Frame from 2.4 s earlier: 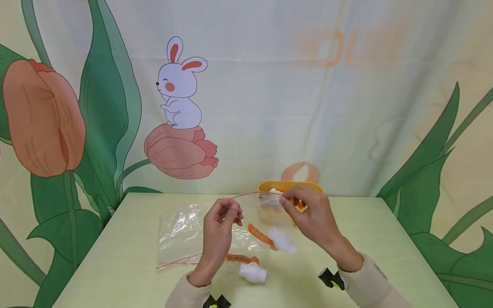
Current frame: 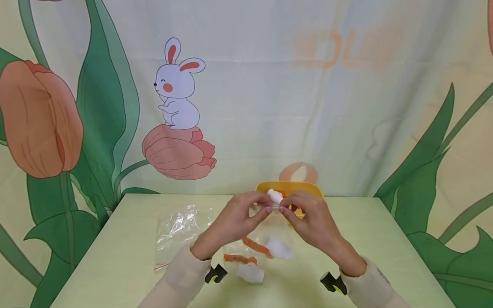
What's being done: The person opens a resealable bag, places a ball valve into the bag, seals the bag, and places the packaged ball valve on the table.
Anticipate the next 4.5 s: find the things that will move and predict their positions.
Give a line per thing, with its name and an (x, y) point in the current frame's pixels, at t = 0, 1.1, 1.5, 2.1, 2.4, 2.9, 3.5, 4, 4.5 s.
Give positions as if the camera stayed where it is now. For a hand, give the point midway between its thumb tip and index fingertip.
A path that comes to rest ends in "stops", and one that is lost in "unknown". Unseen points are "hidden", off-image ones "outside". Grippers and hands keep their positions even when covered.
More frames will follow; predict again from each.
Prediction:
left hand: (264, 204) (258, 205) (254, 205) (250, 206) (249, 206) (245, 206) (243, 206) stops
right hand: (271, 204) (273, 204) (274, 203) (274, 204) (274, 203) (275, 202) (278, 202) (281, 202) (283, 201)

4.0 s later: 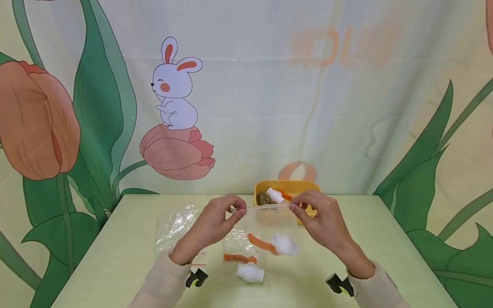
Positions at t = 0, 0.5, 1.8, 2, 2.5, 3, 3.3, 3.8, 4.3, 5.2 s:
clear zip bag containing a white ball valve with orange handle: (272, 233) (274, 232) (283, 241) (287, 243) (298, 251) (303, 261) (301, 257) (299, 251) (296, 246) (293, 244)
left hand: (241, 206) (239, 208) (249, 212) (254, 215) (266, 226) (269, 236) (269, 231) (268, 219) (271, 217) (264, 211)
right hand: (280, 201) (283, 200) (300, 209) (305, 213) (316, 222) (319, 230) (315, 224) (311, 215) (310, 215) (304, 223)

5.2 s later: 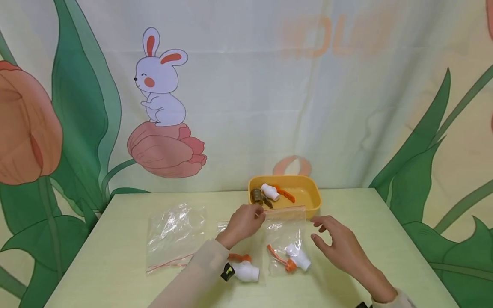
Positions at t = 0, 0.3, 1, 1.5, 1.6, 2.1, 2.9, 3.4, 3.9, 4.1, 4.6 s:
empty clear zip bag with red strip: (173, 237) (173, 237) (173, 237) (173, 237) (173, 237) (173, 237) (174, 237) (171, 237) (166, 234) (169, 229) (182, 216)
left hand: (258, 208) (249, 206) (233, 209) (221, 211) (216, 211) (188, 218) (183, 233) (178, 235) (176, 222) (177, 217) (189, 202)
right hand: (298, 220) (296, 219) (282, 215) (269, 216) (268, 216) (255, 224) (250, 232) (250, 233) (254, 227) (255, 224) (257, 214)

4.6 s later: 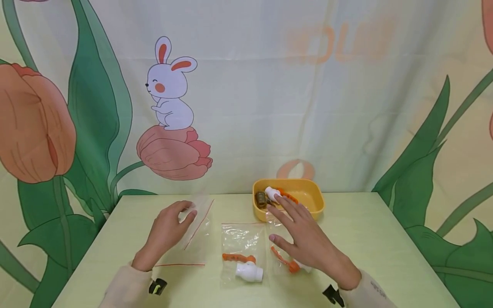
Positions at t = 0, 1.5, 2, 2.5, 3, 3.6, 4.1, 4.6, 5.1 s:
empty clear zip bag with red strip: (189, 216) (245, 208) (253, 211) (262, 211) (271, 211) (275, 208) (269, 210) (267, 210) (264, 211)
left hand: (195, 203) (245, 191) (250, 194) (248, 191) (249, 197) (256, 204) (247, 201) (242, 204) (237, 204)
right hand: (261, 214) (260, 206) (256, 212) (259, 209) (261, 207) (257, 212) (265, 209) (273, 204) (278, 201)

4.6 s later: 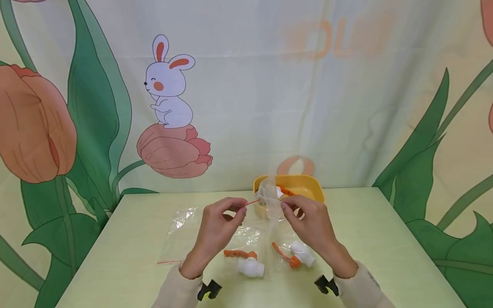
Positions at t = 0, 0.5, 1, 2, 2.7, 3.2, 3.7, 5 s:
empty clear zip bag with red strip: (267, 207) (264, 208) (258, 212) (240, 220) (234, 220) stops
left hand: (242, 202) (237, 202) (235, 203) (215, 202) (209, 202) (209, 204) stops
right hand: (273, 201) (277, 198) (271, 202) (284, 184) (272, 178) (267, 186) (267, 193) (268, 200)

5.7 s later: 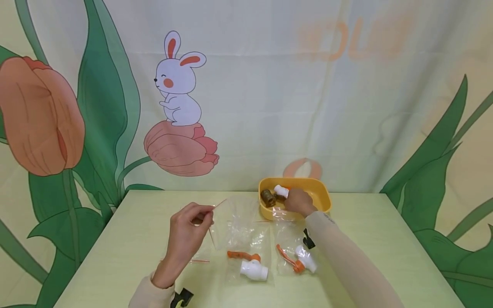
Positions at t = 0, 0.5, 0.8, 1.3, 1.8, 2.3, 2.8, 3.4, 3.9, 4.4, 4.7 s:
empty clear zip bag with red strip: (236, 222) (238, 221) (239, 221) (240, 220) (242, 218) (246, 215) (251, 212) (259, 210) (268, 211) (273, 211) (275, 212)
brass ball valve with lever handle: (270, 198) (272, 198) (278, 201) (283, 193) (288, 184) (290, 183) (289, 187) (279, 202) (269, 210) (273, 208) (271, 212)
left hand: (212, 206) (213, 205) (214, 205) (215, 204) (219, 202) (224, 199) (229, 197) (237, 195) (243, 195) (247, 197) (249, 197)
right hand: (278, 197) (279, 187) (280, 184) (286, 176) (294, 167) (299, 166) (303, 169) (296, 182) (282, 191) (280, 193) (273, 197)

